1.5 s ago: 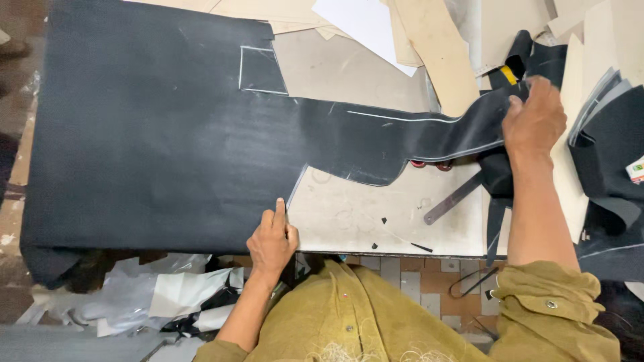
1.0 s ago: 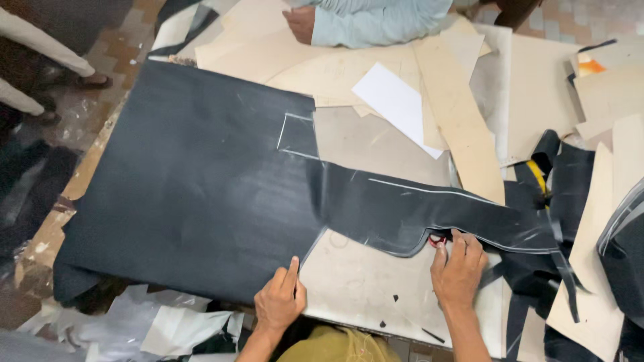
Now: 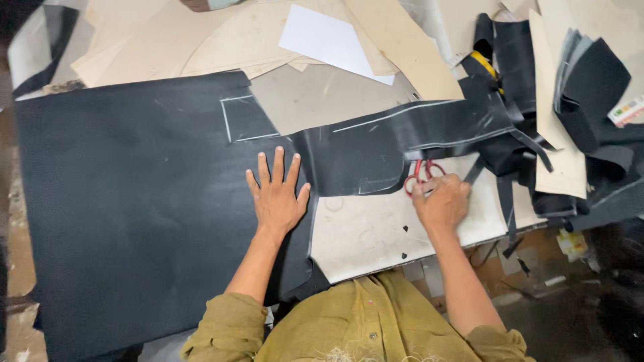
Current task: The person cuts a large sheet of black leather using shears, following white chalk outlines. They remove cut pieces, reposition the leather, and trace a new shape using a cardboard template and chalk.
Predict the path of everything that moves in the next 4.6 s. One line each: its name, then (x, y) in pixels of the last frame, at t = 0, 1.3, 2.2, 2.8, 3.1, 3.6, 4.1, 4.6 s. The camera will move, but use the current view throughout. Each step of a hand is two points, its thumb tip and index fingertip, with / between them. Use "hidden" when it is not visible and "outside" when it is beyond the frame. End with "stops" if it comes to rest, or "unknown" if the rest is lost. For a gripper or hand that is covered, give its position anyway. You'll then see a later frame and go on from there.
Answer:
large black leather sheet: (166, 206) (158, 211) (152, 212) (152, 212) (152, 212) (152, 212) (157, 186) (178, 225)
long chalk-marked black leather strip: (408, 136) (397, 152) (402, 148) (402, 148) (402, 148) (389, 148) (405, 127) (390, 151)
red-handled shears: (425, 169) (358, 281) (300, 215) (314, 190) (415, 216) (425, 212) stops
left hand: (309, 186)/(298, 154) (272, 192)/(265, 162) (269, 187)/(263, 158) (275, 191)/(266, 162) (268, 190)/(259, 161) (274, 202)/(255, 175) (213, 243)/(223, 225) (141, 142)/(142, 117)
right hand: (415, 187)/(426, 189) (380, 293)/(382, 313) (306, 219)/(314, 245) (311, 200)/(323, 219) (389, 221)/(391, 235) (382, 147)/(398, 111) (421, 150)/(432, 134) (341, 324)/(356, 303)

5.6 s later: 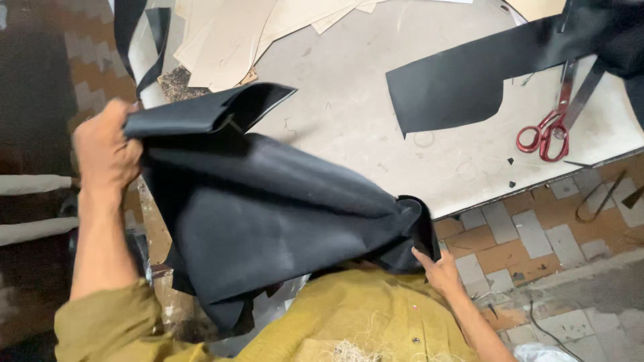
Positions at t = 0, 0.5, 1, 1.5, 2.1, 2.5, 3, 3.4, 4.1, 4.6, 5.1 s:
large black leather sheet: (272, 211) (179, 328) (278, 192) (308, 193) (339, 160) (360, 169) (347, 167) (346, 170) (338, 166) (350, 167) (349, 160)
long chalk-marked black leather strip: (498, 62) (498, 62) hidden hidden hidden (526, 52) (537, 39) outside outside stops
red-handled shears: (558, 113) (558, 113) (558, 113) (558, 113) (558, 113) (558, 113) (558, 113) (558, 113) (558, 97) (589, 87) (589, 87)
steel ruler: (584, 96) (584, 96) (584, 96) (584, 96) (584, 96) (584, 96) (584, 96) (584, 96) (577, 96) (586, 136) (586, 136)
left hand: (128, 125)/(133, 121) (93, 259)/(98, 258) (90, 250)/(91, 249) (9, 259)/(0, 253) (177, 224)/(183, 233) (209, 196)/(205, 207) (205, 204)/(201, 216) (203, 209)/(200, 219) (201, 206)/(199, 218) (203, 200)/(193, 203) (194, 200)/(195, 204)
right hand: (416, 252)/(418, 249) (420, 252)/(402, 237) (420, 240)/(409, 217) (441, 161)/(439, 131) outside (505, 81)/(508, 40) (483, 80)/(490, 52) outside (536, 133)/(551, 108) (475, 184)/(505, 185) (479, 177)/(504, 168)

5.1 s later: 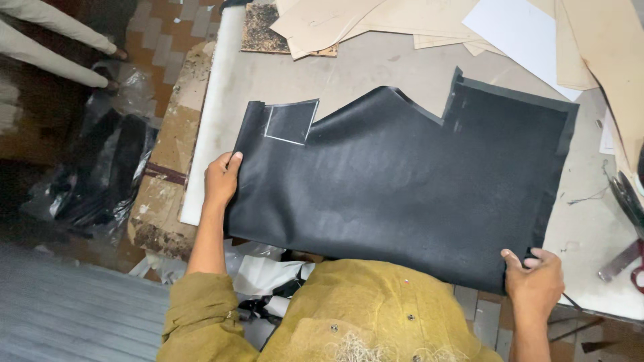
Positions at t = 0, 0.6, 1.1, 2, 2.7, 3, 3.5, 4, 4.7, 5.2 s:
large black leather sheet: (392, 181) (412, 183) (383, 178) (393, 177) (399, 184) (392, 188) (388, 193) (400, 187) (376, 193) (384, 191)
left hand: (239, 156)/(238, 158) (264, 160)/(249, 154) (244, 146)/(230, 150) (351, 194)/(347, 161) (326, 130)/(310, 121) (327, 122)/(316, 120) (327, 100)/(319, 89) (331, 92)/(320, 92) (324, 91)/(313, 90) (324, 90)/(314, 89)
right hand: (506, 254)/(534, 257) (561, 226)/(570, 229) (532, 218)/(540, 222) (543, 228)/(547, 231) (533, 225)/(545, 234) (536, 225)/(551, 228) (532, 230)/(546, 234) (543, 235)/(549, 248) (531, 229)/(539, 236) (540, 226)/(551, 237)

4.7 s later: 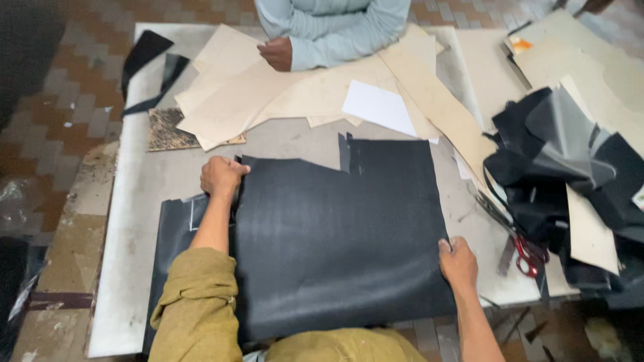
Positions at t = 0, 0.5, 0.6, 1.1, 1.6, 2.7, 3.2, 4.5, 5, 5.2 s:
large black leather sheet: (317, 246) (324, 243) (325, 242) (325, 239) (325, 230) (320, 234) (323, 238) (307, 229) stops
long curved cardboard template: (433, 96) (433, 96) (433, 96) (433, 96) (433, 96) (433, 96) (433, 96) (433, 96) (481, 54) (522, 56)
left hand: (248, 170)/(237, 171) (248, 169)/(239, 170) (248, 169)/(238, 170) (247, 170)/(234, 161) (328, 238)/(325, 207) (153, 289)/(145, 296) (158, 252)/(154, 262) (301, 232)/(290, 204) stops
right hand: (442, 239)/(450, 243) (447, 235)/(457, 242) (447, 237)/(457, 244) (439, 237)/(457, 227) (384, 222)/(399, 195) (385, 218)/(399, 191) (380, 223)/(395, 196) (449, 164)/(460, 142) (477, 121)/(517, 93) (498, 114)/(538, 97)

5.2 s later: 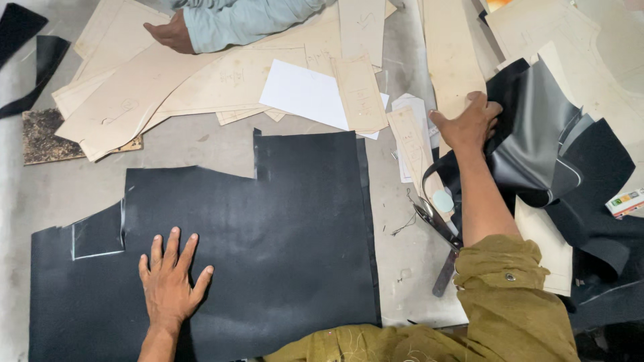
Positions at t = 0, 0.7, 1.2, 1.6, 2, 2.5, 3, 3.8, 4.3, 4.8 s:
long chalk-marked black leather strip: (528, 136) (528, 136) (505, 103) (589, 94) (537, 133) (570, 134) (586, 118) (530, 123) (593, 109) (607, 84)
long curved cardboard template: (453, 50) (456, 86) stops
wide cardboard template with printed back: (543, 241) (543, 241) (543, 241) (543, 241) (536, 218) (565, 220) (539, 191) (503, 210) (562, 161) (574, 143)
stack of cut black leather pieces: (596, 171) (596, 171) (596, 171) (596, 171) (596, 171) (615, 153) (636, 156) (607, 149) (602, 152) (596, 154)
left hand: (210, 267)/(194, 237) (211, 259)/(194, 229) (217, 257)/(201, 228) (220, 265)/(204, 235) (214, 266)/(197, 235) (213, 265)/(197, 235) (197, 256)/(162, 228) (213, 255)/(195, 230) (208, 253)/(190, 228) (210, 257)/(192, 236)
right hand: (432, 116)/(473, 96) (414, 180)/(427, 122) (537, 125)/(544, 100) (629, 106)/outside (516, 187)/(544, 150) (564, 184)/(579, 144) (592, 146)/(592, 163) (476, 181)/(521, 141) (585, 170)/(591, 170) (626, 123)/(625, 102)

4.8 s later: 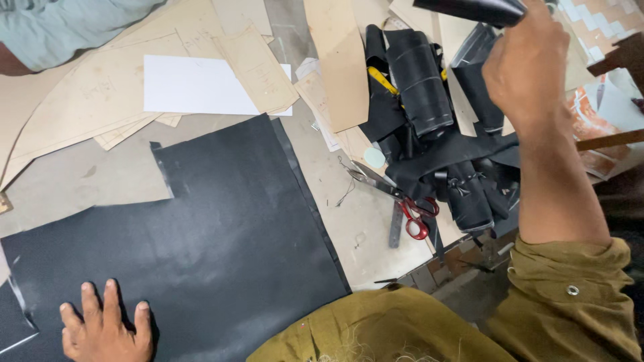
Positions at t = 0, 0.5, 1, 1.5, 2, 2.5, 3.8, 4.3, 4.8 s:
long chalk-marked black leather strip: (478, 10) (437, 40) (438, 42) (438, 42) (438, 42) (438, 42) hidden hidden hidden
long curved cardboard template: (339, 50) (339, 50) (326, 36) (453, 37) (418, 45) (420, 43) (325, 136) stops
wide cardboard template with printed back: (465, 80) (495, 102) (488, 100) (488, 100) (488, 100) (488, 100) hidden hidden hidden
stack of cut black leather pieces: (488, 85) (503, 73) (508, 72) (508, 72) (508, 72) (508, 72) hidden hidden hidden
left hand: (143, 306)/(112, 292) (138, 313)/(105, 292) (132, 317)/(100, 296) (129, 317)/(94, 297) (135, 312)/(100, 294) (139, 314)/(106, 295) (146, 318)/(111, 298) (138, 321)/(103, 300) (141, 304)/(108, 282)
right hand: (507, 45)/(502, 23) (415, 107)/(416, 76) (359, 84)/(359, 58) (449, 104)/(467, 69) (415, 137)/(445, 98) (412, 138)/(441, 106) unknown

